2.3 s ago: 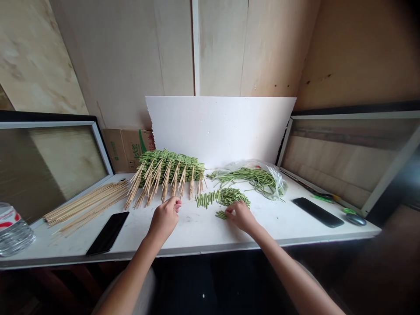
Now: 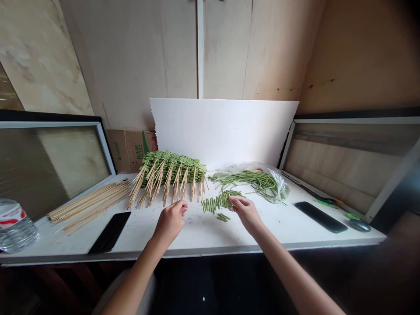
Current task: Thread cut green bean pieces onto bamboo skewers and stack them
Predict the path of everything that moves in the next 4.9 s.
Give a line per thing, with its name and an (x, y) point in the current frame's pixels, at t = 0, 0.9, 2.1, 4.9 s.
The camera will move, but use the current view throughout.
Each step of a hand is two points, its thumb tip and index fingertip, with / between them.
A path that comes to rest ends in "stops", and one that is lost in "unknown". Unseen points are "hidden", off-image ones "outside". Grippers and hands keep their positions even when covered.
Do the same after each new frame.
bamboo skewer loaded with green beans: (212, 204) (208, 201) (159, 163) hidden
left hand: (180, 210)/(187, 212) (177, 209)/(183, 208) (153, 182)/(154, 184) (104, 204)/(102, 207)
right hand: (231, 198)/(228, 199) (224, 215)/(226, 219) (226, 214)/(226, 216) unknown

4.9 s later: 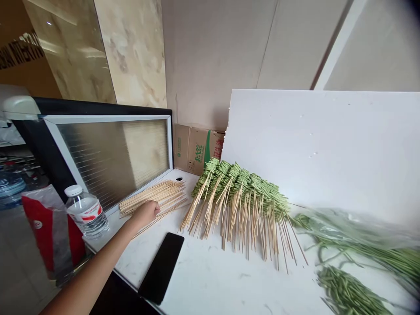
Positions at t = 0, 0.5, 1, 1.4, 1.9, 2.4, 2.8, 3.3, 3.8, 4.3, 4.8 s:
thin bamboo skewer: hidden hidden hidden (191, 217) outside outside outside outside outside outside outside

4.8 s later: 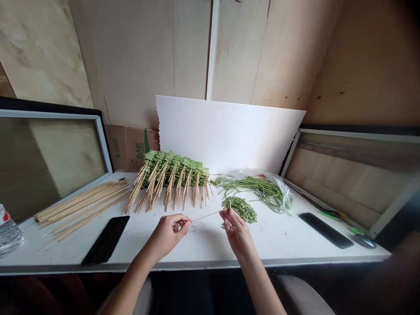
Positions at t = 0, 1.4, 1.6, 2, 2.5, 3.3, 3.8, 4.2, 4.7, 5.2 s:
thin bamboo skewer: (205, 216) (206, 219) (206, 219) (205, 221) (205, 220) (203, 227) (203, 215) (204, 216) (208, 218) (209, 219)
cut green bean piece: (227, 209) (225, 213) (225, 213) (223, 215) (223, 214) (209, 220) (202, 215) (202, 216) (207, 217) (208, 218)
cut green bean piece: hidden hidden hidden hidden hidden hidden (224, 226) (227, 222) (232, 213) (229, 214)
left hand: (192, 223)/(192, 225) (192, 225)/(194, 227) (192, 226)/(194, 229) (191, 226)/(193, 229) (192, 226)/(194, 229) (196, 227)/(199, 235) (189, 222)/(191, 227) (190, 222)/(192, 227) (194, 224)/(196, 229) (196, 226)/(198, 230)
right hand: (230, 211)/(227, 210) (231, 213)/(231, 211) (231, 214)/(232, 212) (229, 215)/(229, 214) (228, 214)/(227, 214) (209, 225)/(208, 226) (226, 225)/(229, 228) (227, 221)/(228, 222) (235, 211)/(233, 215) (233, 211)/(230, 216)

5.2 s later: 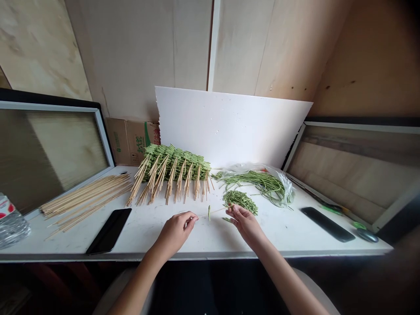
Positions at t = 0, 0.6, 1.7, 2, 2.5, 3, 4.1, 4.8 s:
cut green bean piece: (209, 212) (209, 212) (211, 213) (214, 214) (218, 214) (209, 212) (214, 214) (214, 216)
cut green bean piece: (230, 207) (230, 208) (232, 208) (231, 210) (221, 218) (212, 212) (217, 215) (216, 216)
cut green bean piece: hidden hidden hidden hidden hidden (228, 218) (234, 208) (235, 208)
left hand: (197, 219)/(199, 223) (196, 219)/(198, 223) (197, 220)/(198, 223) (200, 221)/(201, 225) (206, 223)/(207, 227) (198, 219)/(199, 223) (201, 221)/(202, 225) (201, 222)/(202, 226)
right hand: (235, 205)/(231, 210) (235, 206)/(231, 209) (235, 207)/(231, 208) (233, 208)/(229, 211) (222, 216)/(221, 223) (229, 219)/(228, 217) (242, 204)/(236, 207) (243, 204)/(237, 206)

